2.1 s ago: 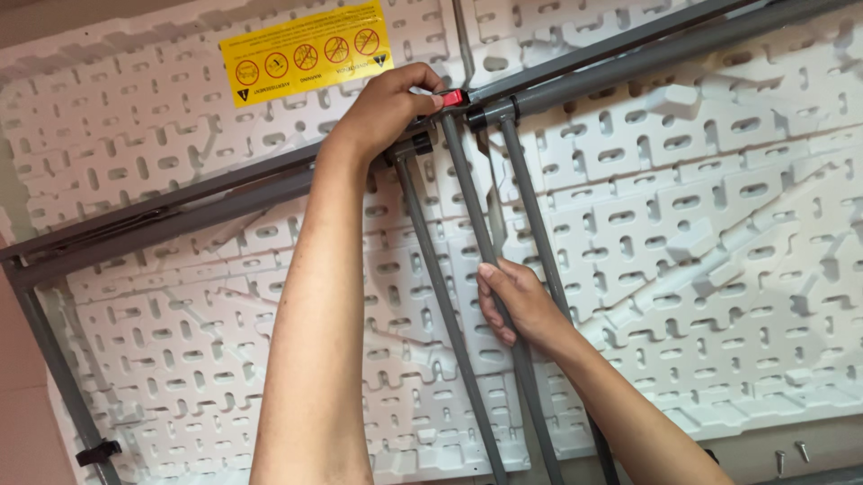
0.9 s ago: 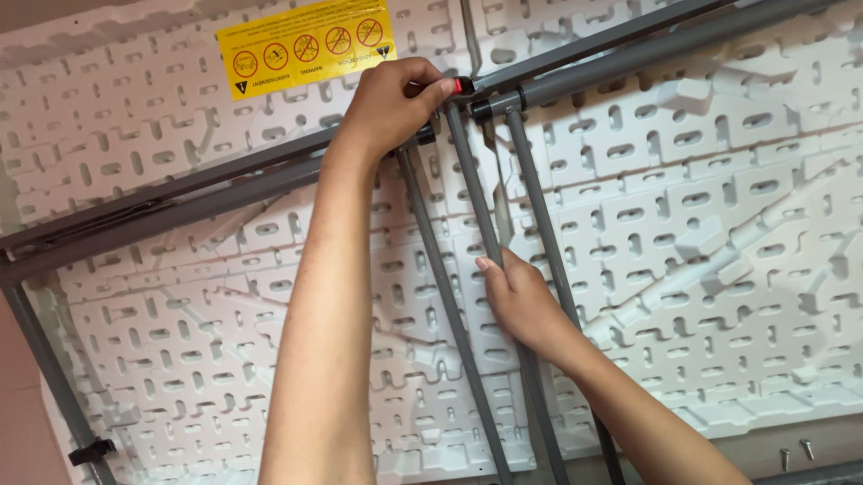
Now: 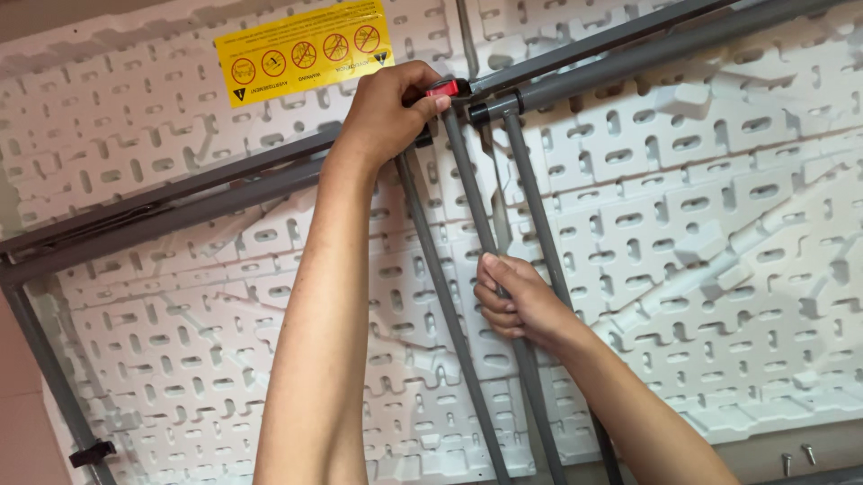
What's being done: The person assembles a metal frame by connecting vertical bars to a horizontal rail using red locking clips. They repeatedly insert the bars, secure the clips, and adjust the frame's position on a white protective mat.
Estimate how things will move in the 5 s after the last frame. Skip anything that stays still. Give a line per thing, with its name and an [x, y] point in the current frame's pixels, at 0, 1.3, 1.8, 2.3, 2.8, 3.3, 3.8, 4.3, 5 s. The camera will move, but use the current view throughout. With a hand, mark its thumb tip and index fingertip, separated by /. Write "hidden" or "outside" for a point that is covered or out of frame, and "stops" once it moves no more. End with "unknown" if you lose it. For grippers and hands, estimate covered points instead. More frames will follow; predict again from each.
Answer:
gray metal folding frame: [499, 278] [504, 294] [514, 324] [559, 484] outside hidden outside hidden outside
left hand: [445, 101]/[440, 91] [459, 115]/[444, 91] [471, 105]/[446, 66] [511, 173]/[474, 113] unknown
right hand: [488, 256]/[495, 288] [494, 275]/[492, 305] [504, 307]/[501, 336] [619, 266]/[632, 211] outside/[674, 270] unknown

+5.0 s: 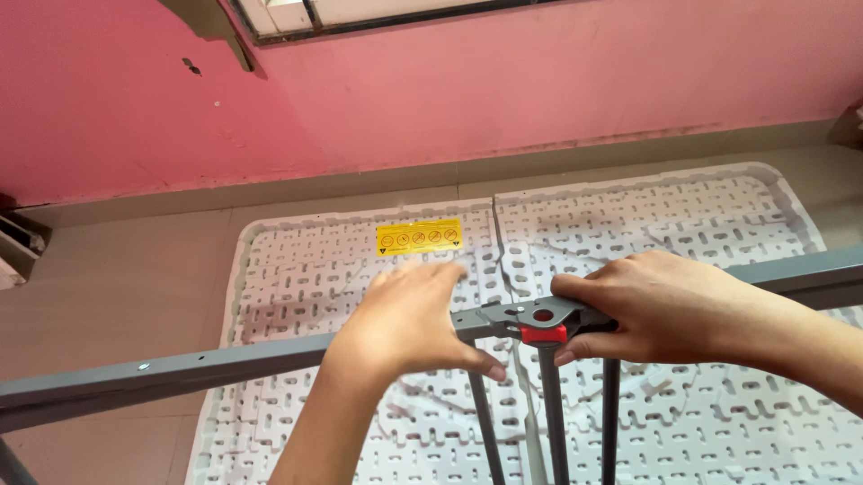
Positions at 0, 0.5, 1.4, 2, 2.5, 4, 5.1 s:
gray metal folding frame: [554, 420] [562, 415] [643, 398] [595, 195] [546, 197] [527, 162] [535, 161]
left hand: [494, 380]/[460, 280] [518, 369]/[519, 287] [615, 279]/[700, 86] [576, 117]/outside [523, 144]/[516, 32] [518, 98]/[489, 41] [611, 77]/[546, 10]
right hand: [568, 363]/[587, 312] [581, 360]/[582, 305] [691, 246]/[688, 180] [654, 107]/[671, 46] [611, 123]/[628, 71] [603, 85]/[619, 26] [578, 79]/[627, 30]

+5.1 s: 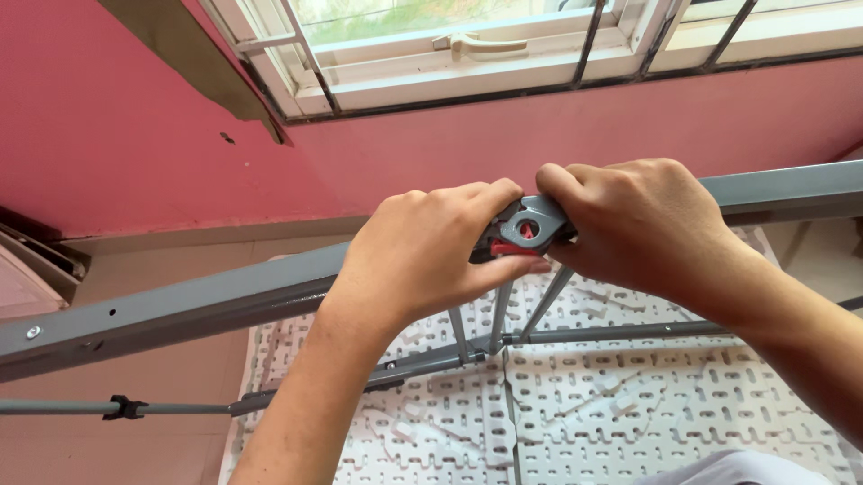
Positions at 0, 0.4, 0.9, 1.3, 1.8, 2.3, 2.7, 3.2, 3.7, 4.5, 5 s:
gray metal folding frame: [500, 307] [503, 306] [504, 309] [503, 307] [503, 297] [499, 292] [499, 291] [508, 285] [511, 282] [498, 279] [501, 276]
left hand: [550, 271]/[509, 200] [558, 267]/[511, 204] [545, 260]/[513, 211] [567, 255]/[506, 203] [500, 251]/[514, 226] [532, 258]/[515, 218] [525, 247]/[519, 223] [543, 237]/[527, 207] [541, 236]/[529, 206] [517, 228]/[502, 210] [518, 227]/[497, 211]
right hand: [539, 230]/[574, 203] [548, 233]/[568, 196] [542, 232]/[558, 200] [551, 236]/[566, 197] [537, 225]/[555, 191] [532, 228]/[548, 194] [546, 219]/[552, 182] [556, 207]/[567, 177] [580, 225]/[600, 156] [589, 172]/[596, 139] [602, 146]/[603, 134]

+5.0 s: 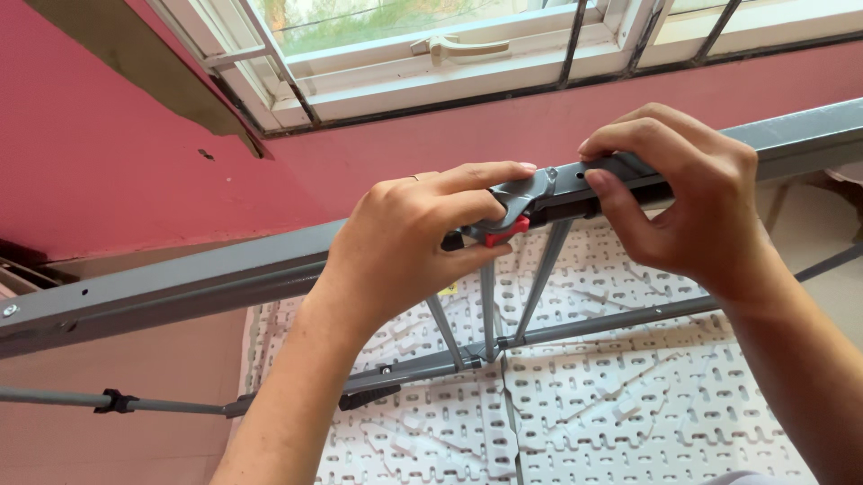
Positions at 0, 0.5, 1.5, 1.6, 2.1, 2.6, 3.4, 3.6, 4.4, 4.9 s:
gray metal folding frame: [488, 303] [490, 300] [480, 305] [482, 305] [485, 305] [487, 299] [496, 307] [494, 313] [515, 378] [607, 392]
left hand: [504, 248]/[480, 233] [497, 235]/[482, 225] [479, 231]/[466, 222] [484, 227]/[473, 218] [493, 230]/[482, 212] [486, 230]/[478, 208] [498, 236]/[484, 220] [507, 224]/[488, 215] [552, 371]/[536, 350] [726, 358]/[722, 290]
right hand: [590, 160]/[590, 147] [540, 249]/[549, 240] [465, 264]/[472, 241] [464, 268]/[503, 219] [474, 259]/[550, 165] [468, 265]/[525, 168] [526, 274]/[558, 244] [495, 302]/[530, 270] [490, 336]/[504, 308] [572, 342]/[577, 318]

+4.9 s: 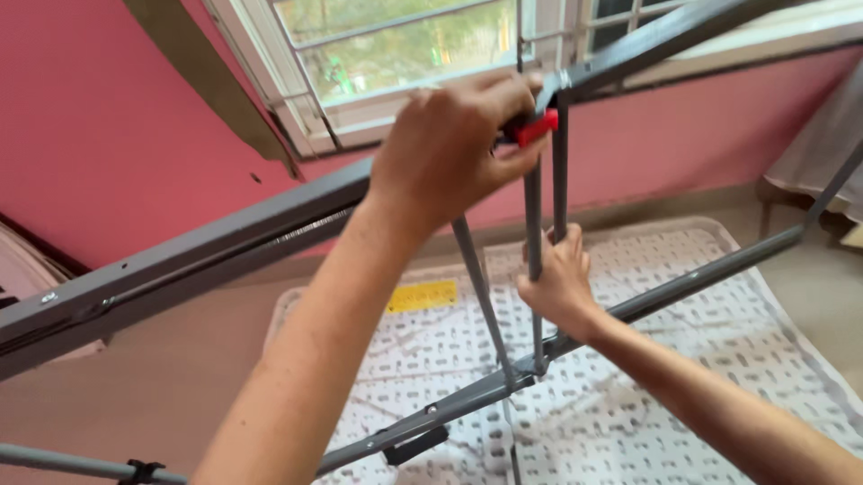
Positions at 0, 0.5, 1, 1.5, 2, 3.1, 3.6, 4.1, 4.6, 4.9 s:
gray metal folding frame: [535, 269] [586, 287] [583, 291] [584, 295] [598, 309] [609, 300] [612, 295] [599, 290] [591, 262] [584, 263]
left hand: [540, 139]/[531, 102] [589, 169]/[568, 160] [581, 182]/[563, 168] [581, 188]/[562, 174] [615, 211]/[593, 194] [619, 214]/[600, 189] [623, 205]/[610, 126] [610, 170]/[579, 150] [589, 159]/[565, 141] [584, 155]/[565, 141]
right hand: [531, 278]/[531, 256] [576, 305]/[578, 268] [569, 308]/[575, 277] [572, 310]/[567, 279] [584, 327]/[588, 296] [636, 184]/[670, 142] [648, 179]/[693, 148] [617, 152]/[650, 123] [554, 230]/[559, 208] [550, 230]/[548, 202]

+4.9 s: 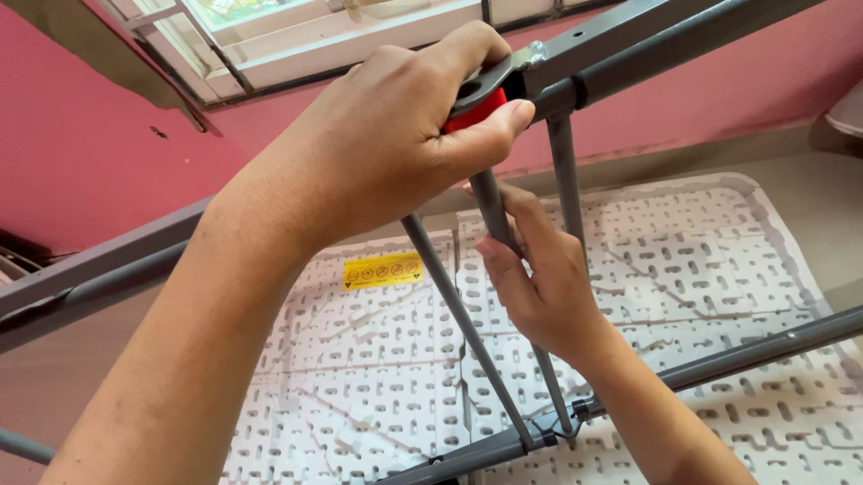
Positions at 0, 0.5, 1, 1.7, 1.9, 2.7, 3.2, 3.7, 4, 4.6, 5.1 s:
gray metal folding frame: [523, 303] [512, 287] [497, 261] [525, 286] [546, 311] [555, 353] [550, 350] stops
left hand: [517, 116]/[494, 85] [480, 78]/[455, 84] [447, 60]/[434, 76] [500, 128]/[489, 150] [531, 154]/[525, 173] [547, 217]/[539, 230] [541, 220]/[533, 229] [511, 235]/[512, 224] [515, 238]/[515, 233] [525, 242]/[520, 238] [514, 237]/[513, 225]
right hand: [481, 237]/[482, 189] [541, 390]/[586, 306] [532, 351]/[538, 310] [564, 425]/[554, 404] [574, 442]/[570, 436] [572, 483]/[575, 472] [563, 464]/[569, 464] [556, 460]/[574, 449] [556, 455]/[572, 447] [557, 451]/[572, 444] [552, 396]/[563, 360]

